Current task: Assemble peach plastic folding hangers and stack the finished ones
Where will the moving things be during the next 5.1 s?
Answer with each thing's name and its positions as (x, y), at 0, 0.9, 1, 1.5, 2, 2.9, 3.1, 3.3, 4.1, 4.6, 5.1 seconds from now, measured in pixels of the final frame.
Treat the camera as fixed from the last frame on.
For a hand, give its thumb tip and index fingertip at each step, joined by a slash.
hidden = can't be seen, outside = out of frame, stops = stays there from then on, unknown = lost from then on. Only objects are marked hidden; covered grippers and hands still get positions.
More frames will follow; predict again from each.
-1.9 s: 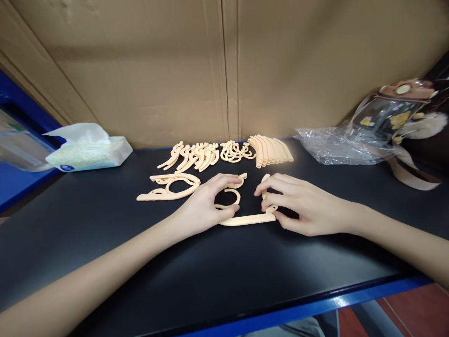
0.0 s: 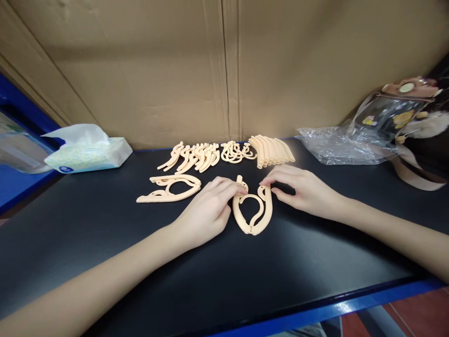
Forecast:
peach plastic folding hanger: (253, 208) (258, 220) (258, 225) (260, 210) (259, 210) (228, 177) (190, 174) (173, 176) (174, 185) hidden hidden
left hand: (226, 203)/(250, 196) (253, 242)/(260, 191) (254, 254)/(265, 200) (257, 244)/(259, 188) (258, 240)/(260, 188) (230, 198)/(230, 158) (191, 188)/(195, 160) (172, 189)/(173, 163) (168, 197)/(184, 175) unknown
right hand: (274, 189)/(263, 190) (270, 197)/(260, 198) (269, 201)/(259, 196) (271, 202)/(281, 211) (270, 205)/(281, 212) (272, 178)/(269, 188) (269, 190)/(266, 194) (271, 190)/(268, 194) (271, 195)/(268, 200) stops

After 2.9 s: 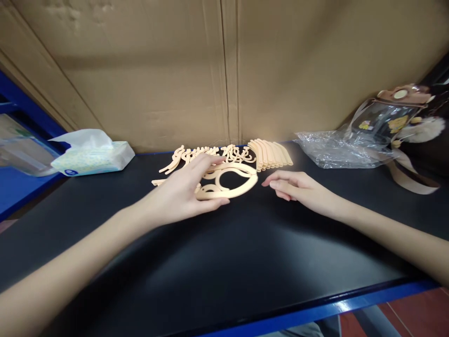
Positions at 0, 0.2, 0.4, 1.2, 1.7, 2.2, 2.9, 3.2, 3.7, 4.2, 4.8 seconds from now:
peach plastic folding hanger: (227, 182) (191, 178) (174, 180) (176, 189) hidden hidden (174, 188) (173, 189) (171, 189) (167, 189) (167, 189)
left hand: (228, 202)/(229, 163) (192, 192)/(196, 164) (174, 193)/(175, 167) (170, 200)/(185, 178) unknown
right hand: (269, 182)/(266, 191) (266, 193)/(264, 197) (268, 194)/(266, 198) (268, 199)/(265, 203) (268, 199)/(265, 204) (268, 200)/(265, 204) (269, 201)/(265, 204) (268, 200)/(265, 204) (268, 201)/(265, 204) (266, 202)/(258, 197) (259, 211)/(247, 194)

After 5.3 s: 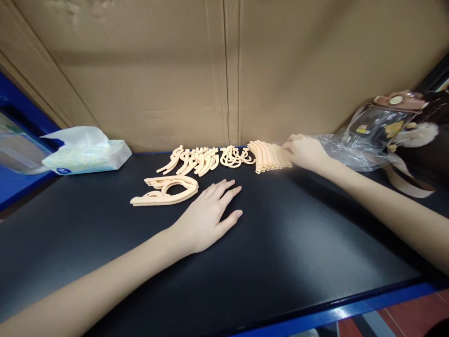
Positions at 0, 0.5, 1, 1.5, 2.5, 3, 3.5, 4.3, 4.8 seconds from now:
curved peach hanger arm: hidden (285, 155) (291, 140) (243, 213) (246, 221) stops
curved peach hanger arm: hidden (288, 153) (291, 137) (240, 206) (242, 213) (246, 214) stops
left hand: (241, 212)/(241, 190) (239, 213)/(239, 190) (240, 213)/(240, 189) (235, 215)/(233, 206) (234, 200)/(228, 193) (179, 162)/(159, 174) (176, 168)/(167, 171) (181, 166)/(160, 168) unknown
right hand: (285, 148)/(283, 153) (286, 154)/(291, 156) (297, 146)/(296, 139) (257, 215)/(250, 217) (251, 226)/(250, 212) (247, 208)/(250, 210) stops

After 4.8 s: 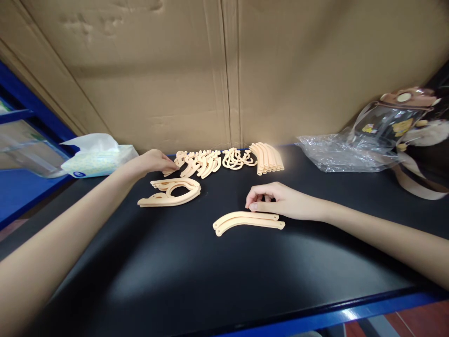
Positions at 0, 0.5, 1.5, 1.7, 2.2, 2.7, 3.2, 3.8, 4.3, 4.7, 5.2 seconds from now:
pair of notched peach hanger end pieces: (174, 162) (172, 159) (220, 176) (233, 193) (234, 195) (236, 196) (234, 196) (232, 193) stops
right hand: (249, 209)/(250, 212) (248, 209)/(250, 213) (251, 189)/(246, 174) (249, 191)/(244, 168) (247, 191)/(244, 189) (247, 191)/(249, 193) (249, 197)/(248, 195) (249, 196)/(246, 194) (249, 195)/(244, 193) (251, 192)/(246, 193) (253, 183)/(247, 182)

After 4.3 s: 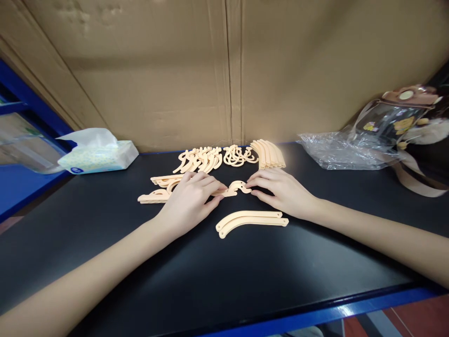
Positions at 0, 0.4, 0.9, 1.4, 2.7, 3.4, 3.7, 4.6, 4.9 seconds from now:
curved peach hanger arm: (252, 221) (252, 221) (252, 221) (252, 221) (252, 221) (252, 221) (252, 221) (252, 220) (258, 228)
peach plastic hanger hook: hidden hidden (249, 155) (245, 155) (265, 188) (267, 193) (268, 193) (276, 173) (270, 173)
left hand: (221, 195)/(224, 193) (222, 195)/(225, 194) (223, 194)/(225, 192) (220, 193)/(224, 194) (226, 197)/(231, 198) (227, 198)/(231, 199) (228, 199)/(233, 200) (239, 233)/(229, 227) (243, 230)/(236, 226)
right hand: (252, 191)/(246, 189) (254, 188)/(248, 189) (256, 179)/(250, 178) (244, 154)/(251, 157) (274, 199)/(280, 200) (282, 178)/(280, 185) (274, 184)/(264, 182) (275, 174)/(281, 183) (270, 181)/(273, 189)

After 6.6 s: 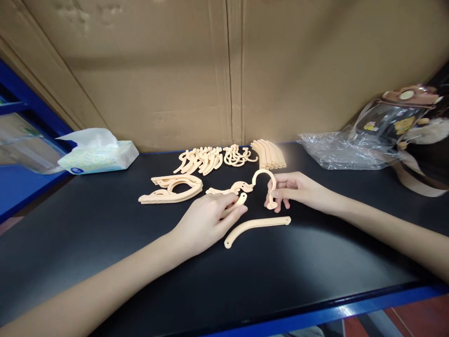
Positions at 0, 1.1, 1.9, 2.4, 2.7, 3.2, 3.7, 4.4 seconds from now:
peach plastic hanger hook: (269, 183) (259, 176) stops
left hand: (243, 207)/(233, 219) (246, 210)/(241, 214) (247, 210)/(243, 209) (246, 210)/(242, 210) stops
right hand: (268, 195)/(273, 198) (258, 186)/(254, 178) (255, 191)/(255, 186) (253, 189)/(257, 186) (254, 189)/(258, 184) (256, 188)/(254, 185) (255, 188)/(255, 184) (257, 188)/(259, 184)

